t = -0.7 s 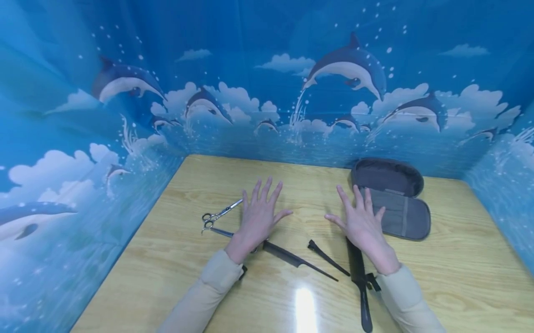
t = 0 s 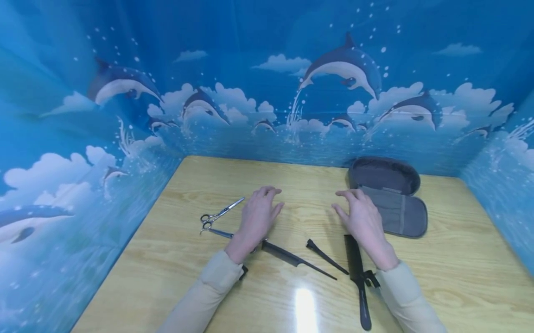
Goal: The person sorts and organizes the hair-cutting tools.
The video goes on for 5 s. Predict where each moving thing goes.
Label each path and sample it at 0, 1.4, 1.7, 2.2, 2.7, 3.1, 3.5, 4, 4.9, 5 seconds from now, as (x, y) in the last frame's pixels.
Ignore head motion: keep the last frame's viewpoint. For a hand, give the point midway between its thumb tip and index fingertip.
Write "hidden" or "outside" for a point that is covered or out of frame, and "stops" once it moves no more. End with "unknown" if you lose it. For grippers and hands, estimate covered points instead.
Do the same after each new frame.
gray zippered tool case: (387, 196) (387, 196) (387, 196) (387, 196) (387, 195) (388, 196) (385, 197) (378, 198) (364, 198) (363, 198)
left hand: (282, 197) (339, 196) (343, 193) (349, 197) (354, 198) (356, 199) (353, 207) (344, 210) (329, 208) (327, 207)
right hand: (336, 199) (412, 179) (424, 177) (421, 180) (418, 179) (417, 179) (413, 180) (404, 180) (389, 180) (388, 180)

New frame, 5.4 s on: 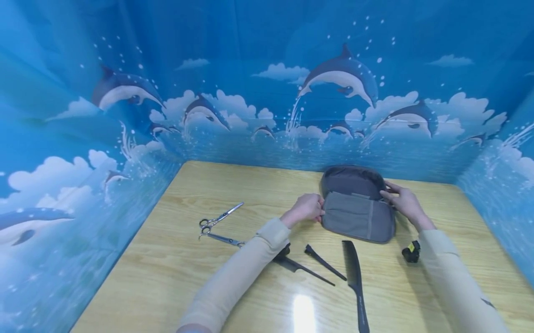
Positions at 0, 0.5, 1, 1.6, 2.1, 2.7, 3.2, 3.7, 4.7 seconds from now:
gray zippered tool case: (357, 203) (345, 201) (339, 200) (328, 199) (319, 198) (313, 197) (311, 198) (310, 201) (308, 208)
left hand: (323, 211) (312, 208) (305, 209) (294, 208) (287, 207) (280, 208) (278, 209) (277, 213) (275, 219)
right hand: (382, 186) (370, 184) (363, 183) (352, 181) (344, 181) (339, 181) (337, 182) (336, 185) (336, 192)

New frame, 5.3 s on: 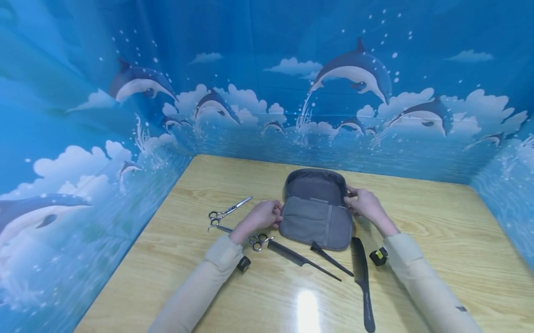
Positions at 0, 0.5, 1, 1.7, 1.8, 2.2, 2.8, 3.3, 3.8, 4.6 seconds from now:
silver hair scissors: (227, 212) (227, 212) (230, 210) (234, 207) (235, 207) (234, 205) (234, 205) (241, 190) (264, 189) (294, 193)
left hand: (282, 217) (282, 216) (256, 197) (233, 209) (233, 209) (232, 208) (234, 208) (244, 192) (267, 182) (291, 184)
right hand: (345, 192) (345, 191) (344, 191) (344, 191) (344, 191) (344, 191) (344, 191) (345, 190) (343, 180) (313, 197)

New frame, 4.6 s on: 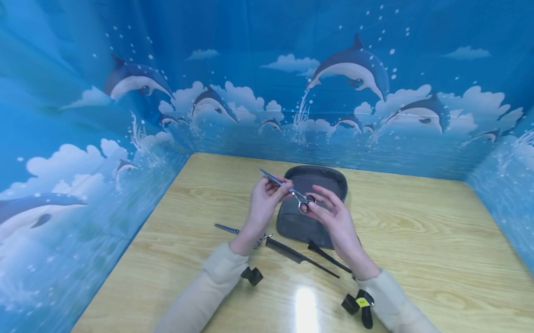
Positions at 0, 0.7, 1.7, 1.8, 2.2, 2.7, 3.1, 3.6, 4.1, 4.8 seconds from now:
silver hair scissors: (292, 191) (299, 199) (323, 205) (332, 205) (363, 210) (375, 222) (366, 222) (356, 219) (345, 215) (337, 214)
left hand: (288, 182) (301, 195) (310, 202) (306, 197) (282, 193) (279, 204) (282, 207) stops
right hand: (311, 195) (313, 207) (337, 211) (345, 209) (376, 214) (392, 227) (383, 227) (372, 223) (361, 217) (354, 217)

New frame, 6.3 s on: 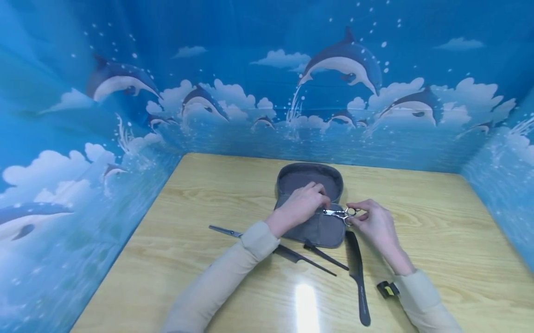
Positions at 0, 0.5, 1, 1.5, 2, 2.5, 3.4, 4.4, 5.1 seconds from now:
silver hair scissors: (332, 213) (333, 213) (332, 212) (332, 211) (330, 212) (329, 212) (329, 212) (321, 212) (321, 212)
left hand: (325, 208) (323, 206) (322, 203) (323, 203) (328, 203) (329, 204) (330, 207) (278, 194) (281, 209)
right hand: (349, 213) (349, 214) (348, 212) (348, 211) (336, 209) (335, 210) (335, 208) (339, 210) (339, 212)

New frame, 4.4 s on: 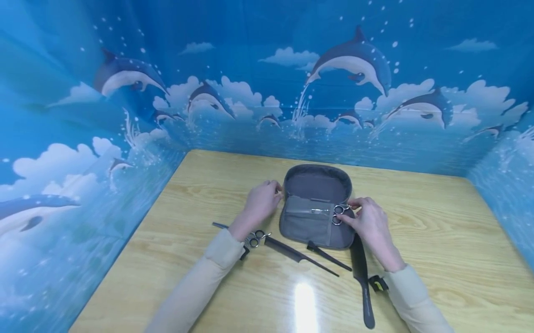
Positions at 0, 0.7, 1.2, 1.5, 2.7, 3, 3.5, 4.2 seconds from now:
silver thinning scissors: (249, 237) (249, 237) (249, 237) (244, 235) (243, 230) (243, 225) (254, 211) (299, 217)
left hand: (282, 193) (285, 208) (268, 211) (249, 227) (242, 232) (244, 226) (256, 210) (301, 215)
right hand: (344, 211) (344, 212) (343, 212) (344, 212) (343, 211) (343, 211) (337, 202) (314, 209)

